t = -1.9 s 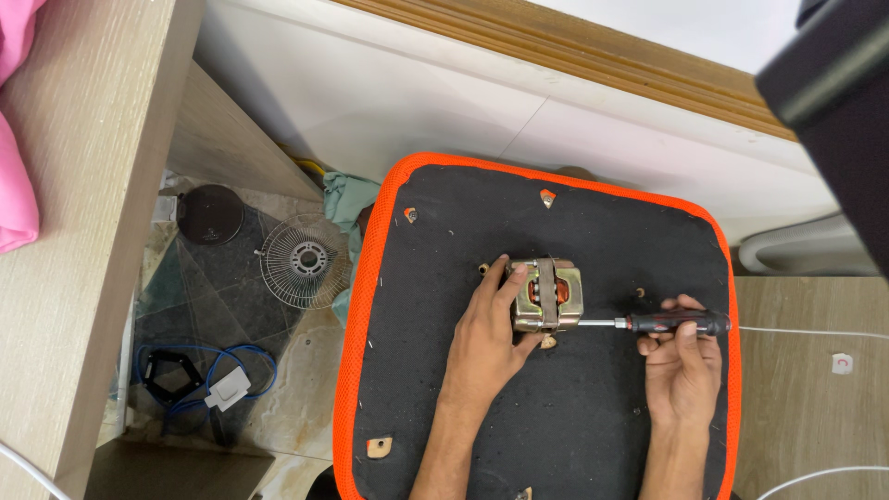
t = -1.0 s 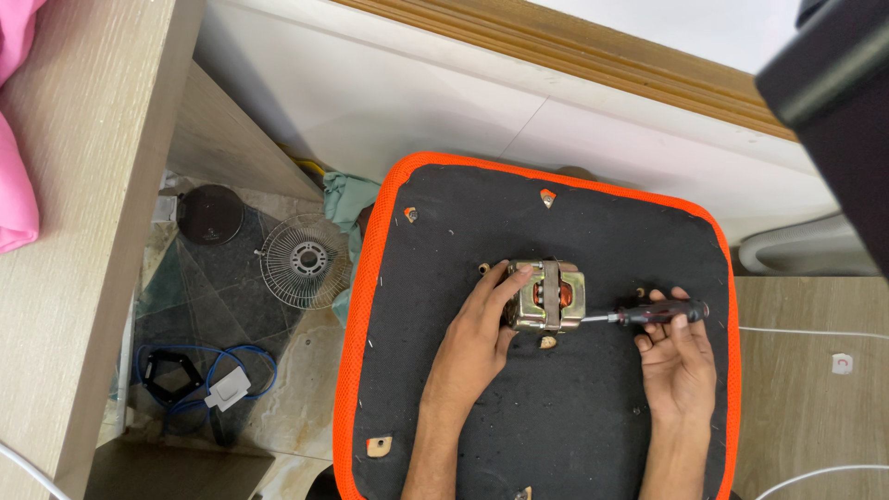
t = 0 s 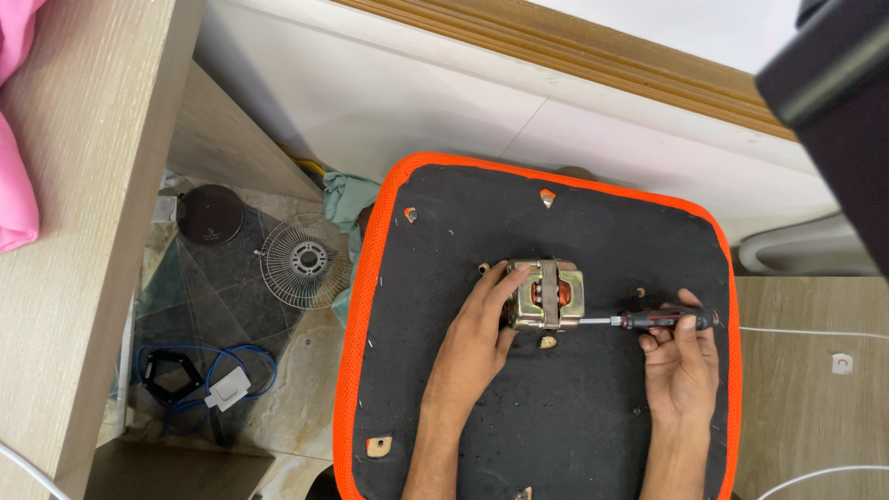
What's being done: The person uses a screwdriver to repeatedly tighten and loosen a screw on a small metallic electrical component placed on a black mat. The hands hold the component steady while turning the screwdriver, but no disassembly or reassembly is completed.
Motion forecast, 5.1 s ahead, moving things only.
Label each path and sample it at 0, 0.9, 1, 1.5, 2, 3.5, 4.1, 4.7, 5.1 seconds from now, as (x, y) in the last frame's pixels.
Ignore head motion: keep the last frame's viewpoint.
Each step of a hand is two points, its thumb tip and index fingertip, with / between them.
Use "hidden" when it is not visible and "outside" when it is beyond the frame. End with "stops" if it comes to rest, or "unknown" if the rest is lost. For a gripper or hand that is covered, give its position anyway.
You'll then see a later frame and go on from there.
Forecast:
right hand: (689, 317)/(683, 296) (677, 319)/(680, 297) (681, 316)/(684, 292) (678, 317)/(681, 297) (679, 314)/(673, 310) (685, 314)/(668, 305) (679, 313)/(664, 302) (669, 310)/(669, 300) (665, 314)/(665, 302)

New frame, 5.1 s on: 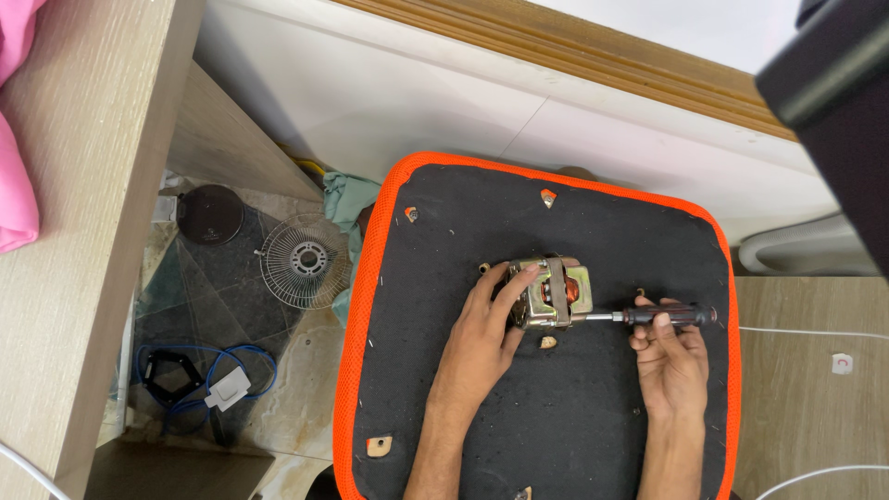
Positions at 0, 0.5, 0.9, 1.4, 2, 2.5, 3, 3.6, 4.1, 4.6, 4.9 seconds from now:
black and red handled screwdriver: (649, 315) (651, 316) (648, 318) (648, 318) (648, 316) (648, 317) (678, 340) (664, 320) (665, 320) (668, 321) (670, 327)
left hand: (523, 329)/(532, 271) (523, 332)/(532, 270) (526, 335)/(531, 271) (518, 327)/(532, 269) (523, 332)/(529, 270) (519, 330)/(527, 270) (555, 341)/(528, 269) (546, 333)/(527, 271) stops
right hand: (664, 315)/(664, 303) (676, 318)/(667, 300) (667, 312)/(668, 299) (668, 313)/(669, 305) (671, 313)/(669, 300) (667, 311)/(665, 314) (742, 325)/(706, 323) (714, 323)/(687, 308) (713, 327)/(686, 313) (691, 330)/(699, 305) (715, 337)/(709, 314)

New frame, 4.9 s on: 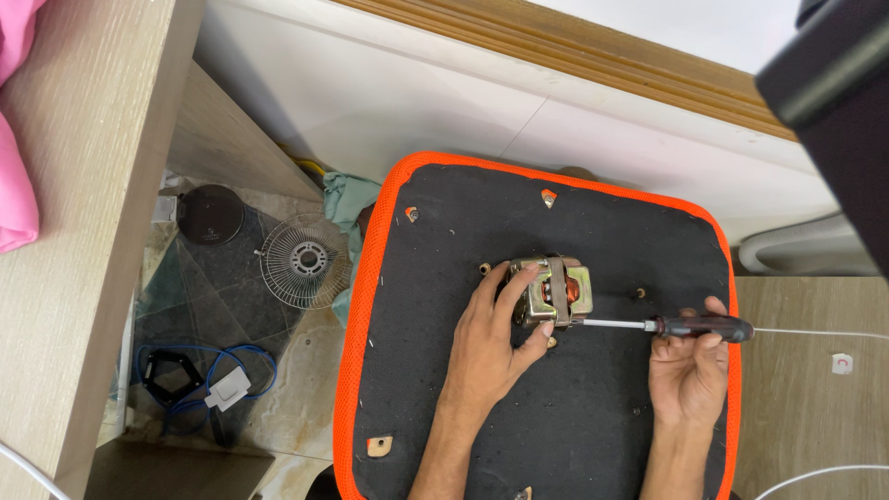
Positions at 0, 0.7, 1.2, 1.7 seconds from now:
right hand: (717, 337)/(711, 314) (700, 329)/(706, 297) (695, 334)/(708, 300) (703, 332)/(705, 297)

